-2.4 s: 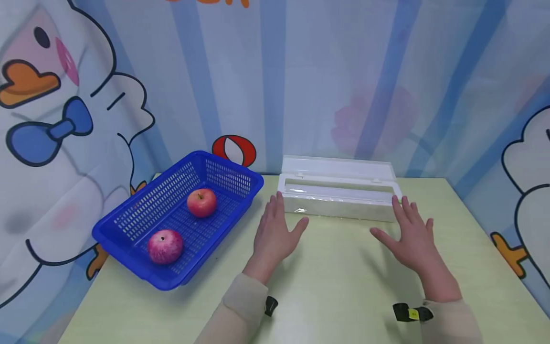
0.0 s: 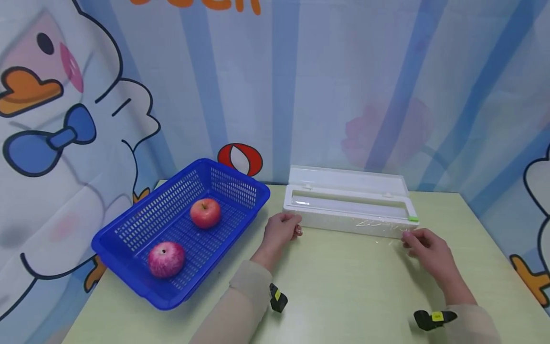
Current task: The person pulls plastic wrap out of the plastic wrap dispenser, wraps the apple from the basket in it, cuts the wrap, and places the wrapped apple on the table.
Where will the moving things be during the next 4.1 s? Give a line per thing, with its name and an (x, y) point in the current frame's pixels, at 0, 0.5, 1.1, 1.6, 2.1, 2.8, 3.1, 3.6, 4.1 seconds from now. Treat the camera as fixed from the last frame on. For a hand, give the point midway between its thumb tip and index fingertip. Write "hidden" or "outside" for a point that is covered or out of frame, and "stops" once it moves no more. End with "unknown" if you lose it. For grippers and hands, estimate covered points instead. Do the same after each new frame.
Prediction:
clear plastic wrap sheet: (352, 223) (353, 219) (353, 211) (357, 205) (359, 197) (359, 188) (362, 183) (364, 175) (369, 165)
left hand: (297, 214) (297, 209) (297, 199) (301, 189) (300, 179) (300, 164) (302, 156) (301, 140) (302, 126)
right hand: (393, 230) (399, 221) (405, 205) (406, 193) (412, 185) (422, 172) (428, 165) (440, 150) (457, 138)

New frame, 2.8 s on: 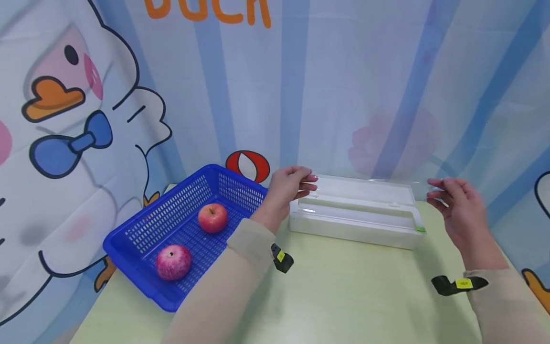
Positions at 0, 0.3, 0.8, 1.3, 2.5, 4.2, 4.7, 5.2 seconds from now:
clear plastic wrap sheet: (365, 196) (367, 191) (370, 183) (375, 173) (382, 194) (358, 287) stops
left hand: (307, 171) (308, 163) (308, 148) (309, 134) (308, 164) (282, 324) (277, 335) (280, 314)
right hand: (429, 181) (435, 174) (447, 160) (463, 148) (498, 186) unknown

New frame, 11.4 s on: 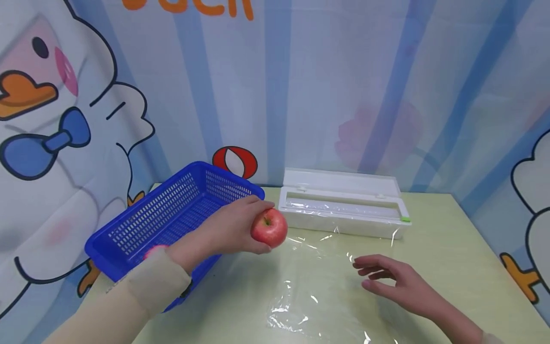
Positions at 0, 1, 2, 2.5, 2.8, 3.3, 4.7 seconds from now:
red-orange apple: (270, 228) (322, 251) (337, 253) stops
left hand: (273, 224) (319, 245) (331, 246) stops
right hand: (351, 263) (343, 250) (335, 242) (335, 243) (338, 242) (341, 242) (339, 250)

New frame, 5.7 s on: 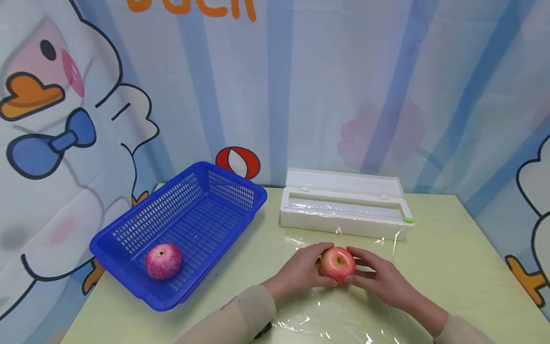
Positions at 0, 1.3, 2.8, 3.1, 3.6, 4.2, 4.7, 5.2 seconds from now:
clear plastic wrap sheet: (336, 293) (336, 293) (337, 286) (338, 286) (337, 281) (337, 261) stops
left hand: (330, 256) (305, 261) (275, 314) (271, 310) (278, 299) (282, 257) (286, 236) (288, 234)
right hand: (340, 255) (350, 259) (372, 324) (373, 325) (374, 323) (376, 275) (379, 256) (375, 250)

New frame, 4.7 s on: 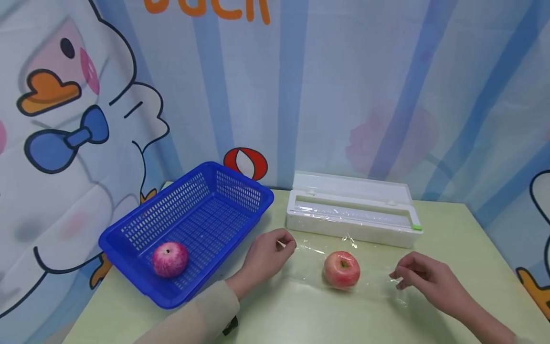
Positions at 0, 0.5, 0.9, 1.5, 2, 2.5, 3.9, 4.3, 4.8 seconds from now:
red-orange apple: (341, 270) (341, 270) (341, 270) (345, 270) (344, 271) (344, 269) (344, 264) (345, 261) (344, 257)
clear plastic wrap sheet: (344, 265) (344, 265) (344, 264) (349, 263) (347, 263) (346, 261) (349, 254) (349, 251) (347, 248)
left hand: (292, 239) (294, 237) (294, 239) (336, 263) (338, 267) (335, 263) (337, 251) stops
right hand: (387, 263) (382, 257) (382, 258) (361, 255) (349, 264) (349, 261) (344, 261) (342, 256) (341, 253)

